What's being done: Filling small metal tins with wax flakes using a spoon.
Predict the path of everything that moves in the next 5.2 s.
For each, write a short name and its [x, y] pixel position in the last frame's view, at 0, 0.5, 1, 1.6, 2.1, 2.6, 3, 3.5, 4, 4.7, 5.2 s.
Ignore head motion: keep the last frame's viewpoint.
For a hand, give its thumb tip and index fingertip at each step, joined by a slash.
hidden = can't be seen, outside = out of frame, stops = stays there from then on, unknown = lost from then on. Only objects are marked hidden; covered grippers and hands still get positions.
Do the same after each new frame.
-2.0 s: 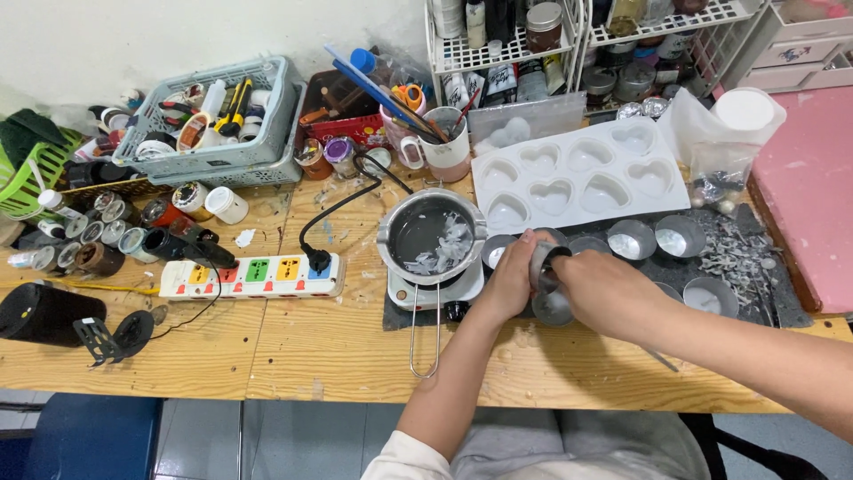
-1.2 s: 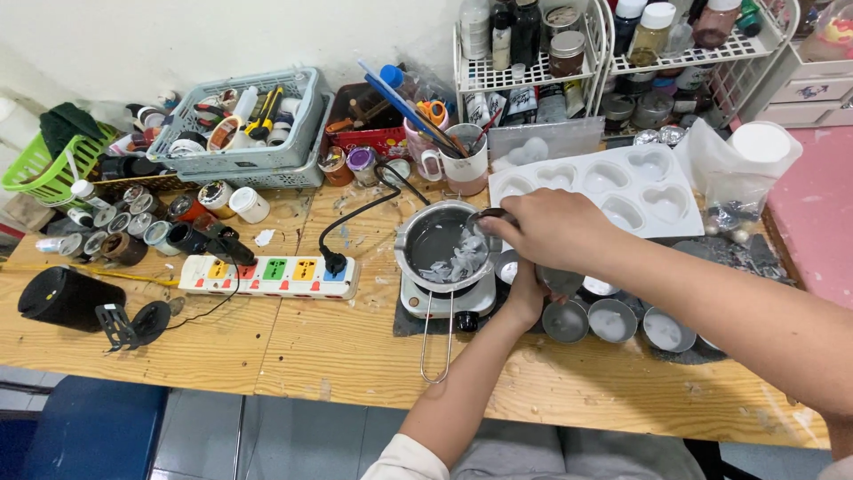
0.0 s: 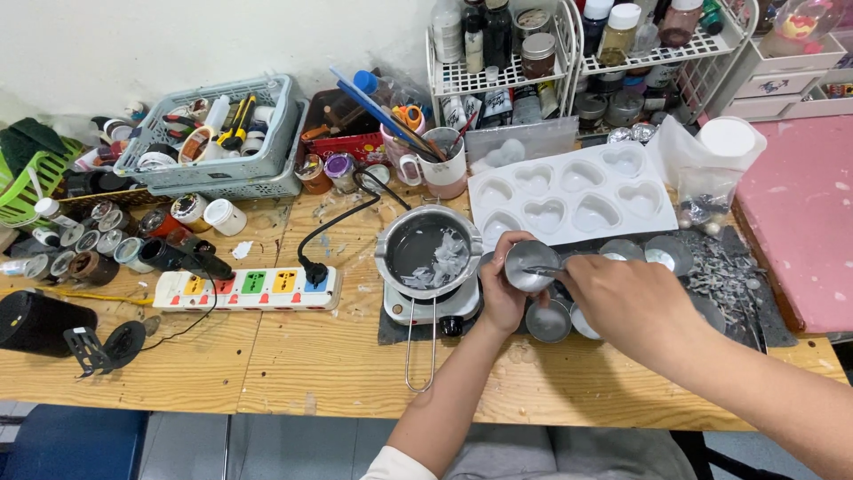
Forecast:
metal spoon: [538, 271] [528, 269] [529, 270] [529, 268] [534, 265] [539, 277] [523, 251] [471, 219] [539, 266] [539, 265] [547, 268]
small metal tin: [530, 265] [528, 269] [529, 275] [530, 278] [533, 276] [538, 286] [539, 273] [532, 277] [537, 275] [534, 277] [536, 268]
left hand: [497, 251]/[530, 242] [498, 251]/[530, 251] [506, 250]/[537, 258] [522, 247]/[541, 271] [520, 244]/[543, 265] [529, 257]/[551, 275] [511, 246]/[542, 259] [510, 246]/[547, 258] [508, 248]/[539, 255] [517, 252]/[537, 261] [513, 240]/[542, 258]
right hand: [569, 286]/[588, 278] [562, 289]/[566, 285] [557, 295]/[558, 293] [547, 293]/[552, 290] [558, 291]/[560, 292] [561, 300]/[564, 300] [532, 250]/[543, 270] [481, 221]/[502, 214] [599, 285]/[593, 270] [572, 269]/[571, 264] [592, 275]/[594, 266]

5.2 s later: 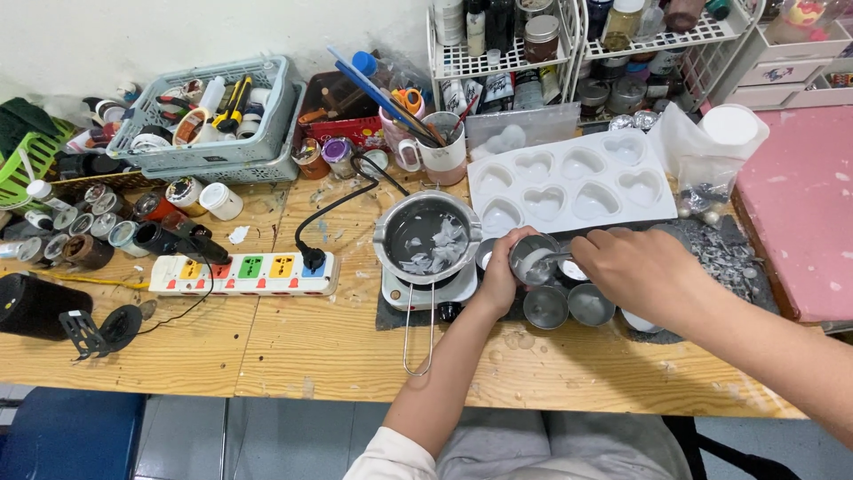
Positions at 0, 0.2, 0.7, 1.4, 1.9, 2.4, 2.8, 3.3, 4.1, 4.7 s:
metal spoon: [546, 259] [548, 257] [511, 227] [539, 269] [435, 229] [540, 211] [593, 246] [685, 274] [552, 348] [552, 353]
small metal tin: [534, 259] [537, 261] [543, 272] [536, 258] [540, 270] [542, 257] [572, 255] [646, 267] [507, 309] [508, 305]
left hand: [512, 230]/[541, 249] [514, 231]/[546, 249] [520, 239]/[550, 257] [515, 237]/[546, 252] [519, 240]/[547, 254] [514, 235]/[548, 253] [537, 245]/[560, 240] [594, 298]/[576, 254] [517, 332]/[501, 321] [511, 337]/[490, 314]
right hand: [591, 266]/[593, 256] [597, 267]/[582, 240] [524, 235]/[535, 220] [550, 282]/[534, 259] [452, 235]/[436, 218] [547, 228]/[536, 204] [580, 283]/[581, 236] [646, 292]/[671, 253] [563, 353]/[549, 323] [571, 352]/[550, 325]

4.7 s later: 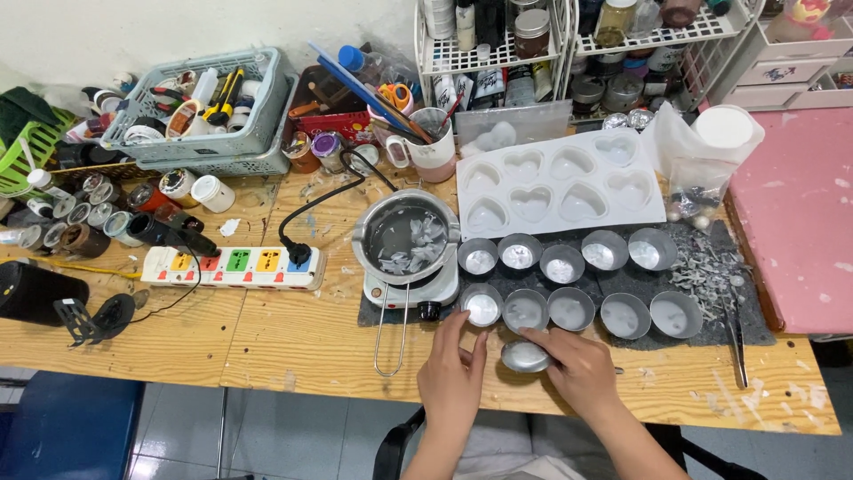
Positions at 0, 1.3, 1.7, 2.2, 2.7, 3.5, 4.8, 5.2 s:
metal spoon: [525, 356] [546, 249] [537, 248] [534, 256] [531, 247] [533, 259] stops
small metal tin: [525, 311] [543, 254] [535, 251] [533, 252] [532, 256] [533, 265] [537, 268] [535, 260]
left hand: [483, 338]/[464, 314] [516, 222]/[549, 247] [499, 220]/[538, 241] [499, 223]/[536, 238] [495, 227]/[535, 240] [503, 237]/[537, 250] [528, 235]/[553, 256] [514, 227]/[544, 247]
right hand: [545, 356]/[523, 327] [597, 271]/[580, 248] [590, 278]/[581, 257] [601, 279]/[560, 239] [589, 275]/[573, 247] [584, 285]/[570, 266] [572, 286]/[561, 277] [542, 276]/[555, 278]

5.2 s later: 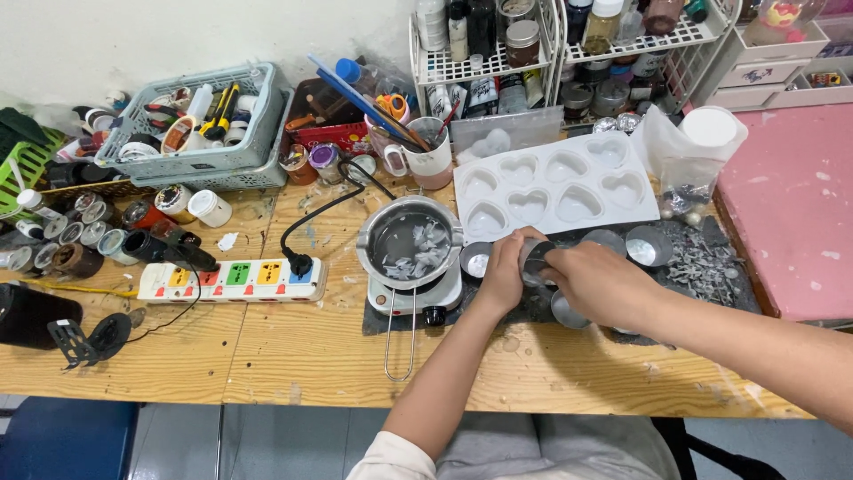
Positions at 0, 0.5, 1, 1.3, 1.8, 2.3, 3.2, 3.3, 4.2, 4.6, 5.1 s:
metal spoon: [537, 260] [514, 243] [418, 223] [474, 216] [517, 244] [520, 247] [541, 258] [534, 258] [474, 222] [428, 212] [525, 245]
small metal tin: [536, 263] [516, 250] [519, 248] [521, 247] [520, 250] [521, 255] [533, 260] [528, 260] [519, 254] [521, 263] [523, 247]
left hand: [516, 231]/[545, 249] [483, 228]/[522, 230] [512, 233]/[531, 251] [491, 222]/[533, 224] [489, 226]/[527, 231] [493, 229]/[525, 243] [508, 234]/[537, 242] [505, 232]/[534, 243] [490, 230]/[519, 240] [496, 228]/[525, 244] [492, 223]/[532, 232]
right hand: [548, 277]/[560, 278] [518, 244]/[535, 274] [418, 239]/[448, 209] [507, 220]/[502, 202] [569, 250]/[557, 233] [568, 260]/[564, 251] [567, 273]/[565, 266] [558, 273]/[560, 266] [465, 229]/[501, 241] [419, 234]/[455, 202] [577, 262]/[566, 246]

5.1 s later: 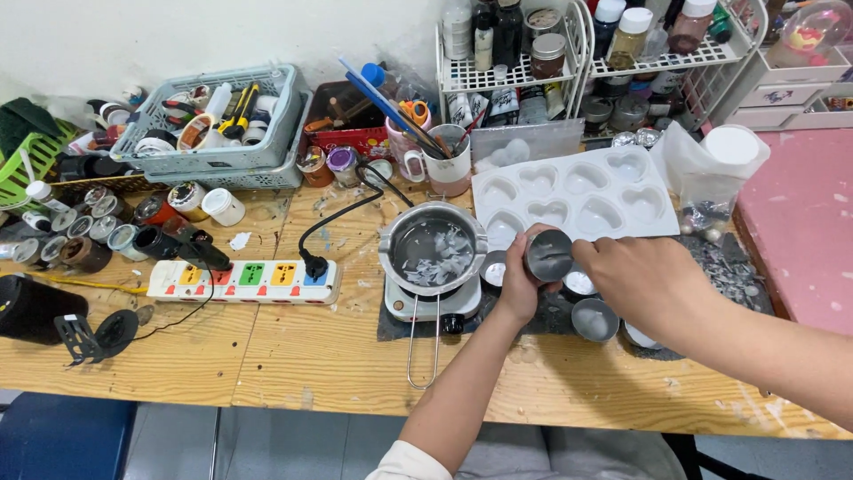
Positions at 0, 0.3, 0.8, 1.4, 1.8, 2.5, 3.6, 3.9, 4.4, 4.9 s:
metal spoon: [554, 253] [556, 259] [555, 265] [559, 269] [562, 273] [554, 261] [553, 257] [556, 267] [574, 275] [575, 278]
small metal tin: [549, 256] [551, 264] [552, 272] [555, 277] [559, 279] [548, 251] [549, 262] [553, 270] [564, 280] [564, 282]
left hand: [518, 230]/[558, 242] [523, 237]/[560, 254] [527, 243]/[564, 259] [537, 242]/[571, 265] [543, 246]/[575, 263] [518, 234]/[552, 247] [523, 230]/[560, 255] [534, 238]/[566, 264] [552, 255]/[568, 279] [552, 256]/[568, 273]
right hand: [608, 273]/[597, 256] [604, 277]/[602, 272] [598, 291]/[589, 284] [598, 293]/[591, 286] [602, 302]/[593, 297] [558, 267]/[576, 293] [603, 269]/[596, 258] [602, 281]/[603, 279] [608, 302]/[603, 296] [599, 305]/[590, 300]

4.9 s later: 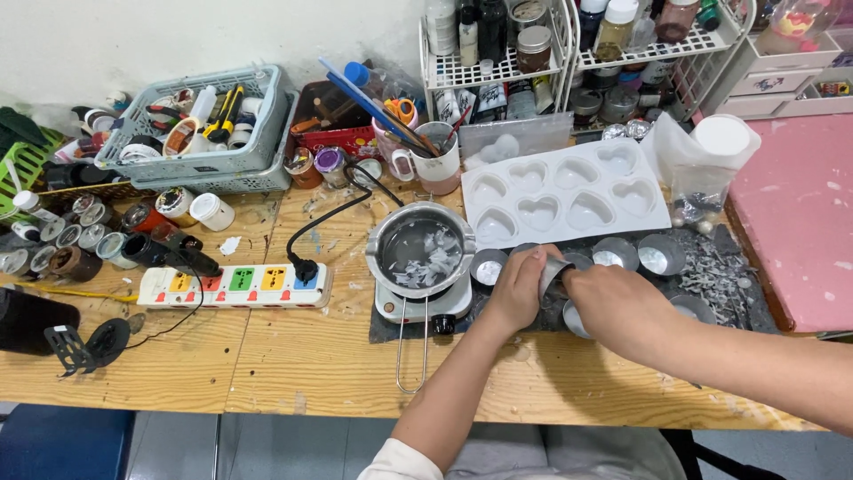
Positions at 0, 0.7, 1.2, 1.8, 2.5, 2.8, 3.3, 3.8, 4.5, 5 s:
metal spoon: [565, 273] [567, 274] [525, 228] [473, 220] [537, 251] [544, 258] [544, 262] [534, 247] [462, 219] [538, 249]
small metal tin: [554, 277] [555, 274] [536, 256] [527, 258] [532, 259] [539, 266] [536, 268] [529, 253] [534, 265] [533, 255]
left hand: [541, 251]/[558, 267] [537, 248]/[562, 258] [504, 237]/[532, 245] [509, 229]/[539, 235] [506, 233]/[544, 247] [516, 241]/[548, 248] [516, 239]/[551, 255] [499, 229]/[538, 234] [519, 226]/[542, 245] [500, 237]/[539, 236]
right hand: [590, 300]/[581, 295] [559, 286]/[576, 299] [527, 230]/[546, 261] [485, 226]/[502, 217] [582, 271]/[575, 262] [579, 275]/[575, 267] [556, 284]/[561, 284] [539, 252]/[560, 284] [470, 224]/[492, 218] [581, 269]/[580, 256]

